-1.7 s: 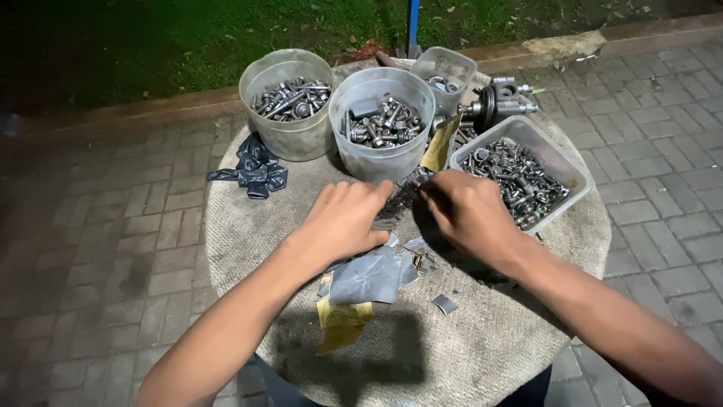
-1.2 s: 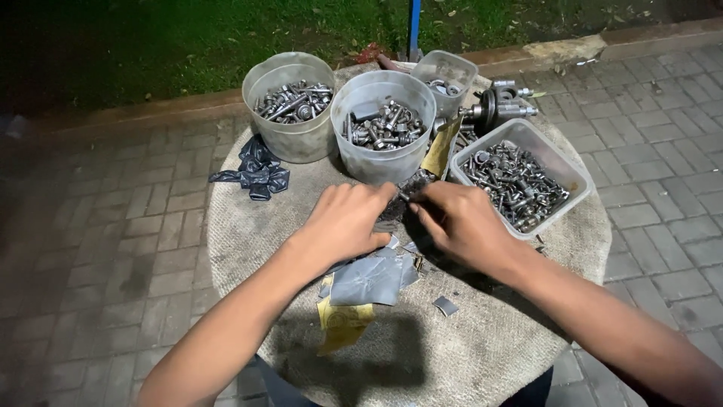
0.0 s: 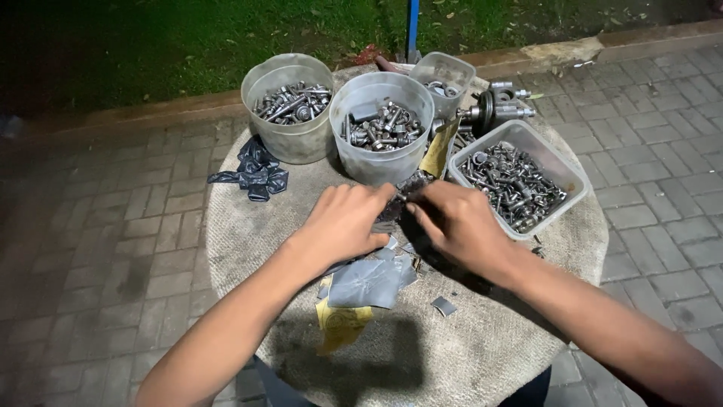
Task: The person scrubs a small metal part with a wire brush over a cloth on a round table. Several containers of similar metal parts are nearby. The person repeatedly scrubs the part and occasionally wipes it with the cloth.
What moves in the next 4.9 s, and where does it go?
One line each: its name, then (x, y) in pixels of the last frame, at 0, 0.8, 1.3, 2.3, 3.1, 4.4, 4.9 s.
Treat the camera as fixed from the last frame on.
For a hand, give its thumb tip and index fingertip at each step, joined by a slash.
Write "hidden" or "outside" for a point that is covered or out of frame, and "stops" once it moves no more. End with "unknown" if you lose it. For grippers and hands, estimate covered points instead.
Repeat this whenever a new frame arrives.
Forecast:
right hand: (415, 210)/(414, 209) (422, 204)/(416, 196) (413, 207)/(408, 197) (419, 205)/(416, 201) (416, 216)/(425, 217) (412, 221)/(420, 221) (419, 212)/(429, 211)

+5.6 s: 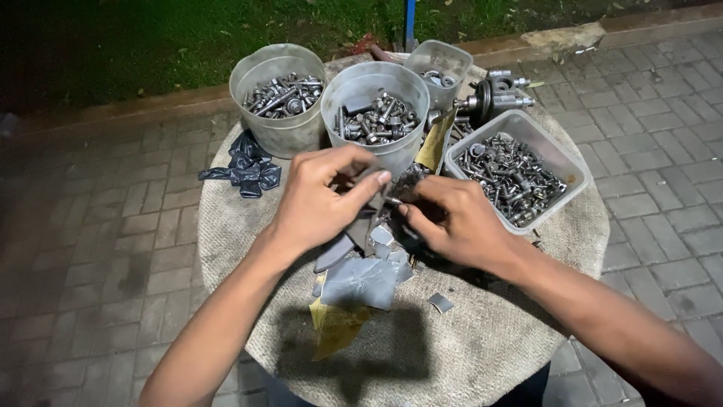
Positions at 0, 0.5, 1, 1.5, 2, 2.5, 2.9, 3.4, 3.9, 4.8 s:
small metal bolt: (394, 202) (418, 194) (409, 188) (407, 194) (405, 190) (397, 194) (404, 194) (405, 199) (418, 189) (430, 199)
small gray rag: (365, 200) (384, 207) (374, 216) (382, 205) (381, 204) (376, 204) (384, 206) (377, 206) (366, 189) (376, 188)
left hand: (384, 180)/(381, 174) (398, 199)/(418, 192) (381, 199)/(405, 185) (393, 204)/(402, 198) (391, 206)/(392, 199) (386, 201)/(397, 188) (390, 201)/(402, 192) (395, 200)/(405, 190) (367, 163)/(380, 158) (360, 181)/(379, 164)
right hand: (405, 210)/(411, 212) (414, 202)/(411, 204) (417, 199)/(411, 196) (414, 204)/(407, 195) (413, 194)/(411, 207) (405, 201)/(403, 203) (410, 202)/(408, 206) (406, 199)/(404, 200) (416, 196)/(420, 188) (432, 206)/(440, 202)

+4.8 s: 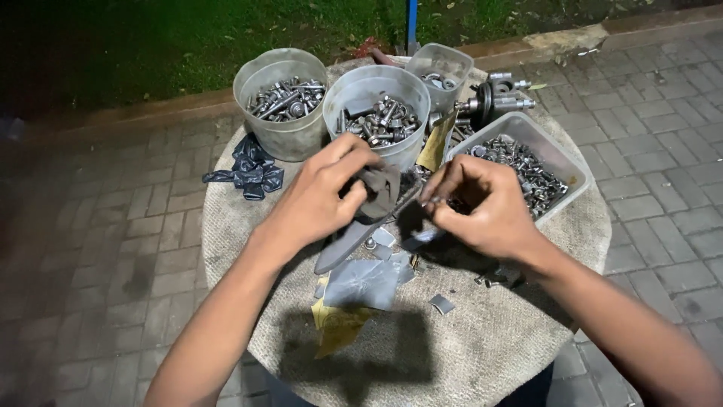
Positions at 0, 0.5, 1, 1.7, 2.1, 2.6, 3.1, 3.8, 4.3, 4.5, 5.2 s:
small metal bolt: (430, 201) (405, 195) (400, 200) (402, 202) (401, 201) (399, 199) (404, 196) stops
small gray rag: (377, 190) (359, 194) (374, 193) stops
left hand: (361, 183)/(380, 167) (368, 207)/(353, 190) (370, 237)/(365, 200) (370, 237)/(365, 199) (369, 235)/(366, 199) (370, 237)/(368, 199) (375, 237)/(370, 201) (375, 238)/(373, 204) stops
right hand: (432, 207)/(440, 204) (413, 207)/(410, 200) (409, 209)/(406, 201) (413, 211)/(410, 203) (414, 209)/(409, 201) (411, 212)/(409, 202) (416, 208)/(411, 199) stops

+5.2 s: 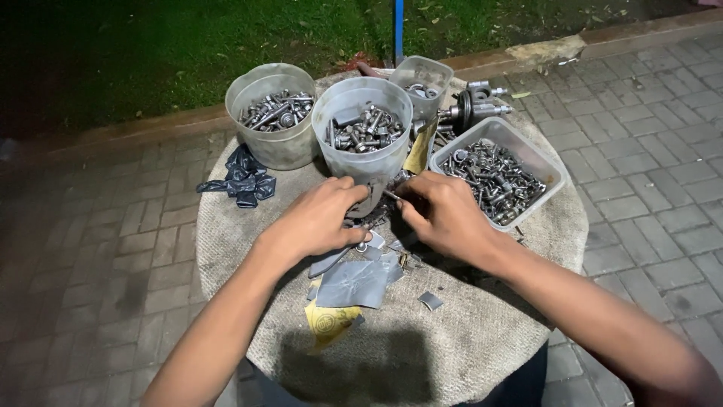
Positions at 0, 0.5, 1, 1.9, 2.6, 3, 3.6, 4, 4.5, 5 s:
right hand: (401, 208)/(398, 199) (404, 208)/(401, 200) (398, 216)/(399, 210) (398, 216)/(403, 216) (399, 216)/(404, 215) (402, 214)/(408, 212) (400, 213)/(410, 213) (394, 219)/(402, 218) (400, 210)/(407, 208) (398, 216)/(402, 215)

